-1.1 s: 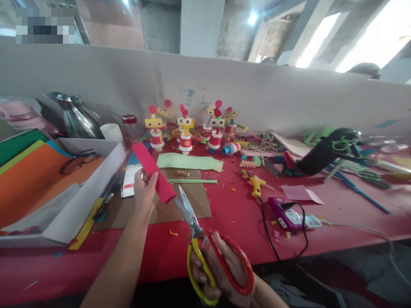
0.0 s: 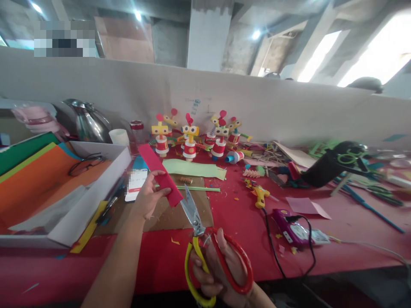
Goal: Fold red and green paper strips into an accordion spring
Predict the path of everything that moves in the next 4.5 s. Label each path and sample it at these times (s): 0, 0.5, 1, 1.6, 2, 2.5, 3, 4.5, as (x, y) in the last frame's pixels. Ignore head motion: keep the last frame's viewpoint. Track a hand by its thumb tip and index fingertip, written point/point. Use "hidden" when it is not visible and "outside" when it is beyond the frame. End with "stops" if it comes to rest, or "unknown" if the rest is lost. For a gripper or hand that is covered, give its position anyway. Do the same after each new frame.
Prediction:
scissors with red and yellow handles: (200, 233) (204, 236) (202, 237) (203, 235) (208, 243) (204, 236) (198, 232) (198, 225)
red paper strip: (160, 175) (160, 177) (163, 179) (166, 183) (167, 184) (168, 183) (168, 184) (175, 188)
left hand: (171, 188)/(164, 173) (171, 191)/(160, 169) (173, 194)/(164, 170) (175, 197)/(167, 169) (175, 200)/(169, 171) (177, 203)/(172, 172) (175, 186)/(169, 171) (179, 192)/(171, 172)
right hand: (224, 225)/(201, 260) (224, 228)/(204, 266) (223, 228)/(204, 269) (224, 227)/(203, 266) (230, 234)/(211, 275) (228, 230)/(209, 269) (221, 226)/(200, 262) (221, 220)/(200, 254)

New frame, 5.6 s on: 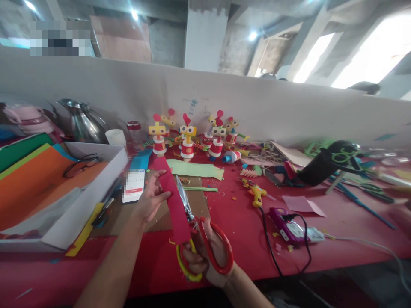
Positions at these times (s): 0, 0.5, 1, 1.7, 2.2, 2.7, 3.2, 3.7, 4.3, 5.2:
scissors with red and yellow handles: (193, 222) (194, 219) (193, 221) (191, 216) (193, 209) (195, 203) (219, 202) (237, 202) stops
red paper strip: (173, 198) (178, 204) (177, 210) (177, 216) (180, 218) (180, 223) (175, 208) (167, 208) (218, 159) (178, 182)
red paper strip: hidden hidden hidden hidden hidden hidden (191, 216) (185, 204) (159, 191) hidden
left hand: (172, 192)/(165, 172) (177, 197)/(171, 173) (170, 185)/(168, 179) (175, 188)/(171, 170) (179, 191)/(174, 170) (180, 193)/(177, 171) (169, 186)/(161, 170) (165, 186)/(157, 168) (150, 176)/(143, 167) (164, 173)/(163, 168)
right hand: (205, 216)/(188, 241) (209, 216)/(192, 236) (205, 219)/(192, 240) (203, 213)/(186, 230) (204, 205)/(189, 221) (209, 202)/(193, 220) unknown

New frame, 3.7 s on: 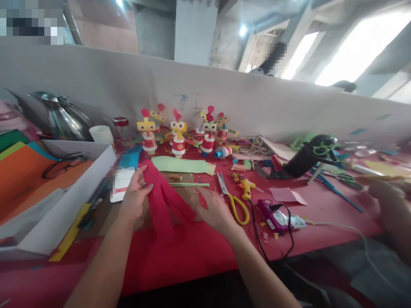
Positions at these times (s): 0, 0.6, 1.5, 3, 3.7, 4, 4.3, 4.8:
red paper strip: (159, 205) (209, 154) (169, 178) (173, 209) (173, 211) (170, 211) (166, 210) (157, 210)
red paper strip: (177, 200) (150, 189) hidden (176, 175) stops
left hand: (156, 183)/(147, 166) (139, 174)/(132, 165) (154, 171)/(154, 165) (166, 204)/(170, 204) (158, 211)/(170, 211) (153, 213)/(161, 212) (138, 213)/(144, 212) (171, 218)/(178, 208)
right hand: (196, 200)/(197, 189) (214, 187)/(217, 179) (200, 194)/(199, 188) (191, 203)/(186, 203) (194, 211)/(186, 212) (194, 213)/(187, 213) (196, 220)/(187, 212) (191, 225)/(187, 209)

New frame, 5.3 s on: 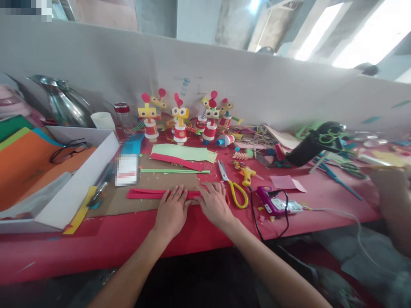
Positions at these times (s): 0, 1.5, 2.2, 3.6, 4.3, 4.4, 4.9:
red paper strip: (164, 195) (157, 183) (169, 147) (151, 152) (154, 166) (155, 167) (159, 170)
left hand: (188, 201)/(188, 191) (180, 177)/(189, 168) (149, 163)/(147, 158) (177, 163)/(172, 166) (135, 152)/(130, 154) (135, 152)/(128, 154) (143, 156)/(140, 156)
right hand: (198, 196)/(197, 189) (190, 168)/(190, 171) (201, 159)/(203, 160) (179, 172)/(178, 174) (175, 180)/(177, 184) (176, 180)/(179, 184) (176, 184)/(176, 186)

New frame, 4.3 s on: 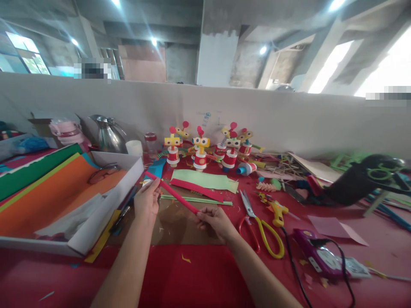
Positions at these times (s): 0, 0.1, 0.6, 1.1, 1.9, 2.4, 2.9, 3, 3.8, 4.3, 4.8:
red paper strip: (177, 195) (177, 196) (180, 199) (188, 207) (189, 207) (193, 203) (183, 206) (184, 222) (193, 239) (204, 223) (208, 186)
left hand: (160, 179)/(155, 180) (161, 179)/(154, 181) (167, 183)/(164, 182) (173, 183)/(168, 186) (170, 184)/(166, 185) (189, 191)/(189, 192) (182, 189)/(179, 195) (193, 198)/(187, 204) (213, 219)/(205, 225) (213, 220)/(208, 226) (191, 193)/(188, 187)
right hand: (197, 213)/(198, 217) (198, 213)/(200, 217) (198, 217)/(197, 219) (197, 218)/(197, 224) (200, 218)/(198, 223) (200, 214)/(197, 221) (194, 226)/(194, 237) (203, 211)/(198, 221) (214, 199)/(216, 206) (228, 191)/(227, 197) (249, 189)/(246, 194)

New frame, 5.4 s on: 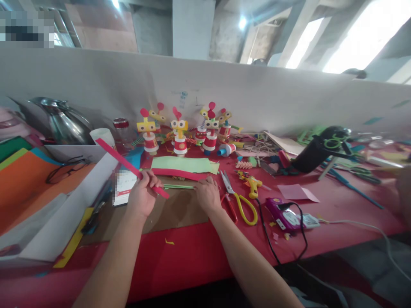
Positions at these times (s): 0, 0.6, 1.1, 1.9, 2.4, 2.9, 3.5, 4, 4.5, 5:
red paper strip: (132, 168) (143, 174) (148, 171) (146, 172) (140, 181) (147, 174) (154, 167) (155, 174) (161, 174) (166, 190)
narrow light green paper strip: (179, 187) (210, 153) (218, 161) (202, 159) (212, 151) (200, 143) (198, 148) (195, 148) (194, 150) (200, 149)
left hand: (148, 168)/(151, 175) (161, 173)/(169, 176) (183, 188)/(181, 188) (182, 189)/(174, 181) (183, 190)/(181, 189) unknown
right hand: (196, 187)/(195, 191) (196, 180)/(197, 177) (195, 179)/(196, 180) (186, 187)/(187, 184) (188, 186)/(190, 184) (189, 185)/(188, 186) (198, 177)/(195, 181) stops

